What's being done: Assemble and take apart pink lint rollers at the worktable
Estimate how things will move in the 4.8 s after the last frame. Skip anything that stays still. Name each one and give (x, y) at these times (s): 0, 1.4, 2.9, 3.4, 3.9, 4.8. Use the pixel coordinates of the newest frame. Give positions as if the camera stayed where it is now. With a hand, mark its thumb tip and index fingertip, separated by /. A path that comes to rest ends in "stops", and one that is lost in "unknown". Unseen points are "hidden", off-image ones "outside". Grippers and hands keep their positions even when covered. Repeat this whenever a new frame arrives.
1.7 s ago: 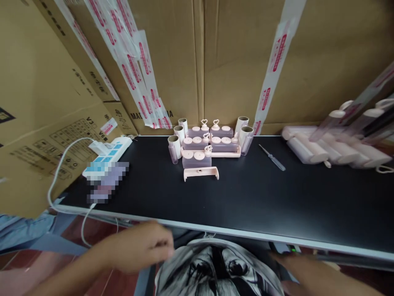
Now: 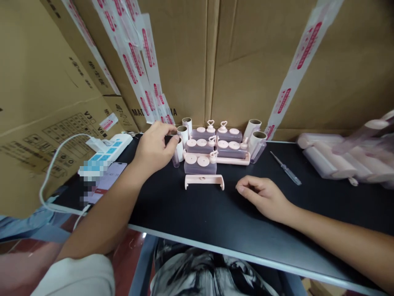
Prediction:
translucent purple handle tube: (175, 158) (223, 165) (230, 186) (230, 195) (238, 186) (241, 192)
pink heart-loop handle cap: (214, 156) (252, 173) (254, 189) (251, 197) (263, 185) (262, 194)
left hand: (175, 138)/(175, 133) (211, 163)/(203, 161) (222, 195)/(219, 186) (220, 201)/(218, 191) (231, 197)/(221, 185) (225, 198)/(221, 184)
right hand: (236, 187)/(239, 194) (249, 181)/(261, 181) (247, 198)/(241, 185) (245, 205)/(241, 196) (257, 192)/(250, 186) (267, 188)/(245, 184)

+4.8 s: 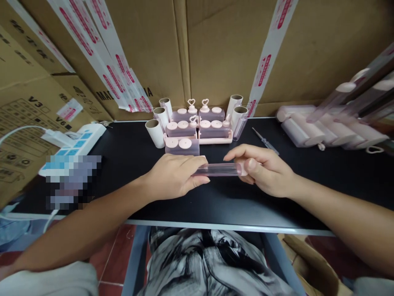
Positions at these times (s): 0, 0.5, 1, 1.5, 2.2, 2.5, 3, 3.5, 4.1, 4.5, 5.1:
translucent purple handle tube: (220, 169) (210, 168) (225, 154) stops
pink heart-loop handle cap: (243, 169) hidden hidden hidden hidden hidden hidden hidden hidden hidden (254, 156)
white adhesive paper roll: (155, 133) (155, 133) (155, 133) (155, 133) (155, 133) (155, 133) (156, 136) (199, 163) (229, 167) (227, 157) (220, 167)
round pink roll end cap: (172, 143) (172, 143) (172, 143) (172, 143) (170, 145) (154, 124) (152, 125) (189, 140) (231, 140) hidden hidden
round pink roll end cap: (185, 143) (185, 143) (185, 143) (185, 143) (185, 143) (185, 143) (185, 143) (185, 144) (186, 144) (195, 144) (215, 170)
left hand: (207, 178)/(203, 166) (206, 175)/(203, 165) (177, 141)/(177, 135) (173, 145)/(173, 138) (175, 149)/(173, 145) (161, 128)/(153, 123) (157, 134)/(151, 127) (195, 154)/(183, 142) (188, 149)/(189, 140) (201, 157)/(196, 145) (218, 186)/(221, 170)
right hand: (246, 162)/(226, 162) (230, 170)/(226, 170) (245, 155)/(245, 157) (243, 158)/(239, 150) (240, 158)/(235, 147) (239, 158)/(233, 148) (240, 158)/(235, 148) (230, 184)/(223, 140) (231, 173)/(228, 143) (230, 148)/(224, 145) (228, 154)/(219, 168)

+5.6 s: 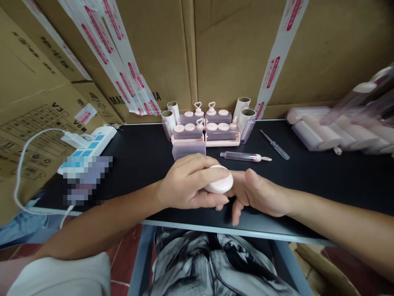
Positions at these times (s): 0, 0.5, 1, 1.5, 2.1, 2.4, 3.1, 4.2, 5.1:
white adhesive paper roll: (217, 184) (239, 168) (254, 164) (231, 186) (230, 187) (235, 199) hidden (247, 167) (235, 179)
pink roller frame: (192, 166) (192, 166) (195, 180) (205, 170) (209, 170) (218, 171) (204, 169) (229, 164) (218, 175)
round pink roll end cap: hidden hidden hidden (226, 154) (228, 155) (238, 172) hidden hidden hidden
round pink roll end cap: (220, 179) (260, 167) (287, 167) hidden hidden hidden hidden hidden hidden
left hand: (229, 205)/(230, 178) (197, 161)/(200, 154) (193, 181)/(183, 185) (208, 175)/(198, 168) (211, 180)/(220, 145) (210, 187)/(225, 154) (207, 182)/(210, 144) (237, 218)/(224, 189) (231, 210)/(204, 203)
right hand: (248, 173)/(211, 191) (256, 178)/(226, 157) (284, 186)/(236, 147) (230, 220)/(225, 164) (229, 209)/(224, 172) (231, 209)/(236, 204) unknown

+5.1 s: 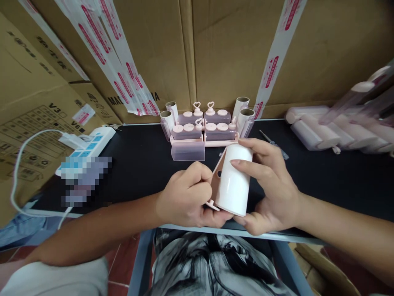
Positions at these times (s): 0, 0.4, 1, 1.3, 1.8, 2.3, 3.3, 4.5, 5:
white adhesive paper roll: (235, 180) (233, 183) (235, 206) (235, 201) (235, 199) (235, 183) (233, 168) (219, 191) (180, 163)
pink roller frame: (217, 176) (217, 173) (223, 183) (222, 181) (222, 180) (221, 175) (210, 169) (224, 177) (194, 162)
left hand: (231, 211)/(204, 205) (228, 215)/(203, 211) (226, 220)/(207, 212) (226, 214)/(206, 209) (228, 215)/(205, 209) (222, 201)/(209, 188) (217, 183)/(209, 166) (220, 190)/(215, 165) (196, 151)/(193, 134)
right hand: (231, 213)/(233, 165) (231, 215)/(231, 171) (231, 236)/(227, 191) (229, 215)/(226, 191) (227, 214)/(228, 191) (225, 209)/(230, 172) (230, 177)/(228, 159) (228, 165)/(221, 187) (235, 163)/(231, 157)

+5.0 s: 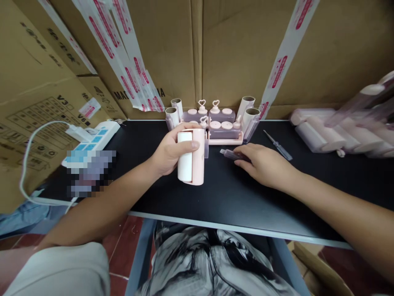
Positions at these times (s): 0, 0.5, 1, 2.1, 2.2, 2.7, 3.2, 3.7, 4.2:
translucent purple handle tube: (233, 155) (224, 170) (224, 172) (224, 176) (225, 176) (228, 184) (236, 172) (240, 165) (230, 168)
white adhesive paper roll: (185, 158) (190, 165) (192, 167) (197, 172) (197, 171) (196, 178) (203, 160) (210, 149) (207, 155)
pink roller frame: (199, 157) (203, 166) (204, 167) (209, 174) (208, 173) (208, 180) (215, 164) (221, 155) (217, 161)
translucent purple roller cover: (206, 149) (206, 149) (206, 149) (206, 149) (206, 149) (198, 145) (185, 129) (198, 141) (203, 153)
left hand: (202, 146)/(198, 130) (208, 155)/(205, 139) (211, 158)/(206, 144) (217, 161)/(207, 151) (217, 162)/(208, 151) (194, 150)/(196, 139) (192, 135)/(182, 121) (201, 146)/(196, 129) (213, 158)/(206, 143)
right hand: (237, 161)/(234, 155) (233, 180)/(224, 169) (232, 181)/(222, 169) (230, 183)/(220, 171) (229, 183)/(219, 172) (230, 191)/(221, 184) (236, 178)/(227, 168) (238, 171)/(232, 163) (237, 174)/(223, 160)

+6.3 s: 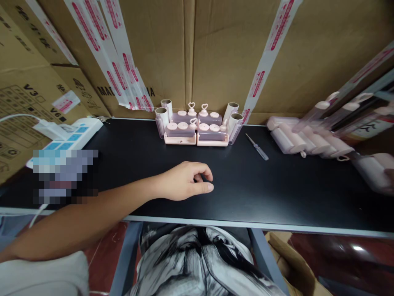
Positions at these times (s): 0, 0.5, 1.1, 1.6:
translucent purple roller cover: hidden hidden (354, 168) (361, 162)

